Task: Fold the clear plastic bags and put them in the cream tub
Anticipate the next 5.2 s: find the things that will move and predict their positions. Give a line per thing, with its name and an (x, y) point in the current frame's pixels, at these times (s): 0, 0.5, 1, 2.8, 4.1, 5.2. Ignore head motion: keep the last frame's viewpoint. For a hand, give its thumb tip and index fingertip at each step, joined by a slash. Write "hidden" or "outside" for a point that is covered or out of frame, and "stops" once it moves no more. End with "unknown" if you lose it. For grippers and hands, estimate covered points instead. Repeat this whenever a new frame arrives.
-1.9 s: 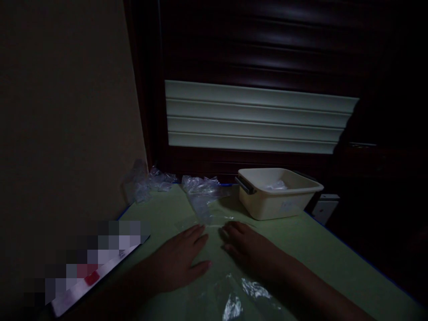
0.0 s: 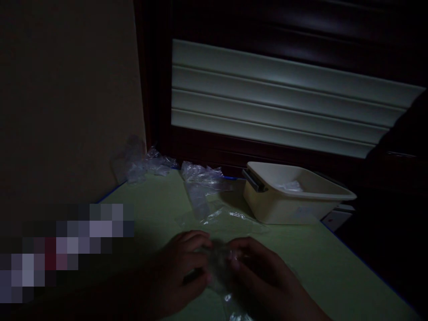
left hand: (205, 277)/(211, 285) (205, 280)/(204, 288) (216, 300)/(206, 299) unknown
right hand: (229, 261)/(225, 258) (231, 288)/(223, 291) (227, 293)/(217, 297) (232, 263)/(231, 260) (233, 256)/(227, 264) (250, 304)/(241, 305)

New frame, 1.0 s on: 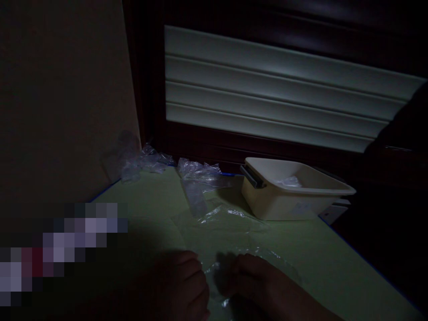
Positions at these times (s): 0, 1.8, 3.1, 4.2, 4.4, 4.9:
right hand: (225, 292)/(215, 296) (230, 262)/(229, 259) (231, 254)/(225, 262) (249, 305)/(239, 307) outside outside

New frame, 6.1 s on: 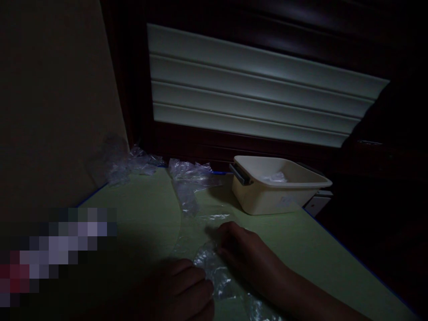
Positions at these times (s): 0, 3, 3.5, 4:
large clear plastic bag: (211, 266) hidden (199, 260) (198, 254)

